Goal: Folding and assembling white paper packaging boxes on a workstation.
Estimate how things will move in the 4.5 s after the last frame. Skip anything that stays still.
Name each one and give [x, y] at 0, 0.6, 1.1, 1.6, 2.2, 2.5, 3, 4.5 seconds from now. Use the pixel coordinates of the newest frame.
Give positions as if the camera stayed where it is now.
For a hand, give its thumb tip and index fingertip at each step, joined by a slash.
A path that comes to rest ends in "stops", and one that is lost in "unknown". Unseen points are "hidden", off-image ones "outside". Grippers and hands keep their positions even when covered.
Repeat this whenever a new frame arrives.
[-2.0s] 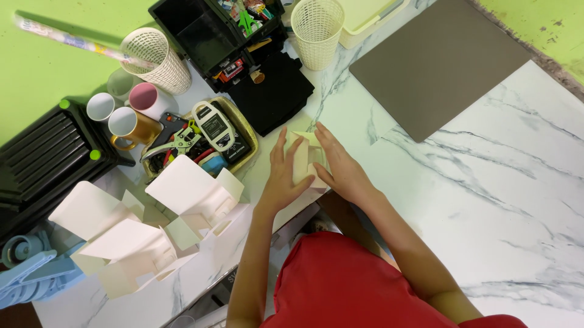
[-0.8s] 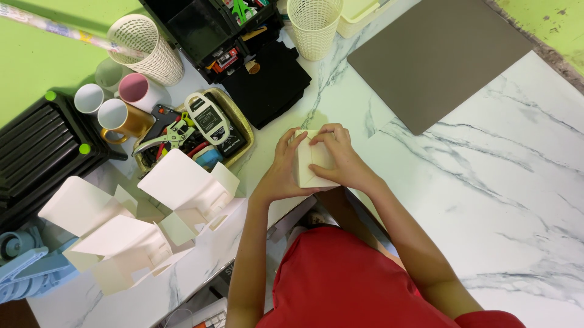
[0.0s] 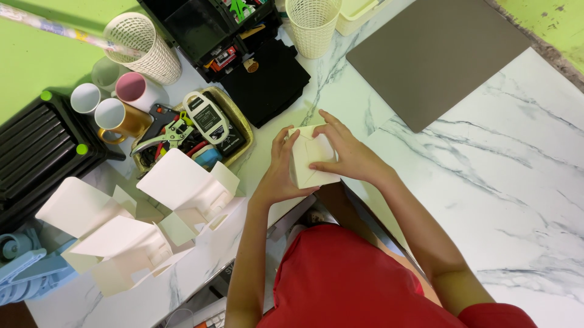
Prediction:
left hand: [319, 190]/[298, 131] [318, 192]/[303, 135] [316, 194]/[304, 135] [319, 194]/[306, 136] [318, 193]/[308, 138] [316, 188]/[296, 134] [322, 192]/[305, 138] [314, 176]/[324, 159]
right hand: [312, 168]/[316, 137] [324, 160]/[329, 148] [324, 159]/[329, 144] [323, 158]/[325, 143] [323, 157]/[322, 142] [316, 144]/[320, 107] [321, 147]/[314, 125] [329, 160]/[326, 137]

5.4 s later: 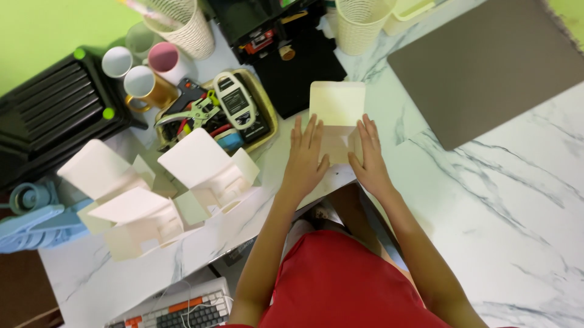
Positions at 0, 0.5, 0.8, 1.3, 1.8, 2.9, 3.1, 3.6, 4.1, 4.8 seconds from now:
white paper box: [336, 138] [322, 136] [316, 138] hidden hidden hidden hidden hidden [315, 136] [410, 100]
white paper box: [215, 180] [215, 183] [211, 169] [303, 124] [321, 130] [317, 136] [318, 134] [318, 133] [405, 102] outside
left hand: [326, 156]/[320, 121] [257, 190]/[242, 171] [247, 177]/[236, 165] [329, 151]/[336, 133] [347, 155]/[356, 132] [301, 187]/[245, 135] [309, 168]/[295, 147] [308, 165]/[294, 143] [291, 144]/[266, 127] [422, 61]/[420, 58]
right hand: [352, 154]/[359, 121] [319, 161]/[315, 147] [329, 164]/[319, 159] [361, 156]/[354, 148] [361, 147]/[362, 143] [343, 153]/[346, 131] [333, 168]/[340, 136] [333, 163]/[336, 136] [371, 144]/[379, 131] [523, 119]/[537, 118]

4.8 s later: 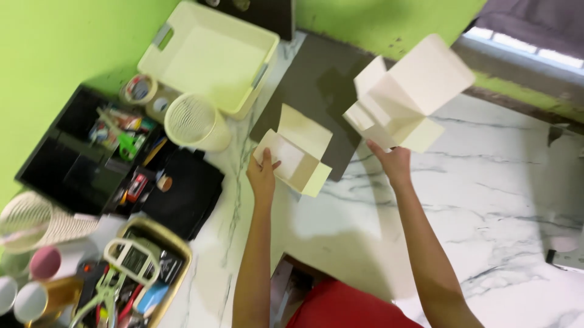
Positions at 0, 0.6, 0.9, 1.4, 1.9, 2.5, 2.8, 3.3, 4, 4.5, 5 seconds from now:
white paper box: [297, 159] [328, 116] [312, 133] stops
white paper box: [394, 108] [352, 72] [334, 87] stops
white paper box: outside outside outside outside outside outside outside outside [279, 231] [373, 181] [370, 152]
white paper box: outside outside outside outside outside outside outside outside [353, 287] [467, 233] [440, 137]
left hand: [266, 150]/[266, 145] [307, 117]/[292, 107] [286, 178]/[276, 162] outside outside outside outside outside [250, 256]/[238, 242] [356, 171]/[356, 159] [387, 202]/[388, 184]
right hand: [368, 144]/[378, 136] [356, 137]/[368, 112] [321, 196]/[321, 178] outside outside outside outside outside [379, 260]/[383, 246] [496, 235]/[506, 224] [450, 156]/[458, 148]

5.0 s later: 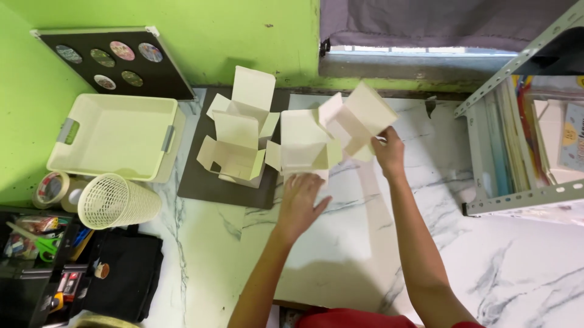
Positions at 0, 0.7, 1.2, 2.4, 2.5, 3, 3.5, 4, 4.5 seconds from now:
white paper box: [304, 155] [300, 165] [313, 159] [326, 164] stops
white paper box: [356, 124] [353, 107] [320, 107] stops
folded black cloth: [120, 276] [120, 276] [120, 276] [120, 276] [120, 276] [120, 276] [120, 276] [123, 284] [160, 278]
left hand: [326, 194]/[320, 177] [303, 194]/[309, 187] [305, 191]/[314, 181] outside outside outside outside outside outside
right hand: [373, 137]/[377, 129] [371, 119]/[373, 112] [351, 121]/[357, 109] outside outside outside outside [154, 287]/[158, 290] [188, 279]/[184, 275]

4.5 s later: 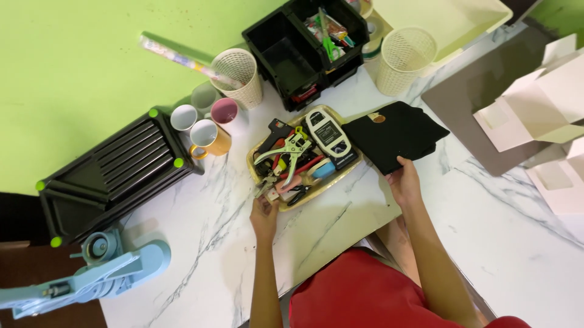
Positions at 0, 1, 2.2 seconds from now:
yellow basket of tools: [304, 157] [367, 133] [391, 128]
folded black cloth: [396, 137] [460, 130] [487, 116]
left hand: [277, 201]/[268, 195] [330, 181]/[327, 181] [434, 179]/[433, 162]
right hand: [401, 156]/[395, 151] [472, 157]/[475, 152] [454, 172]/[452, 148]

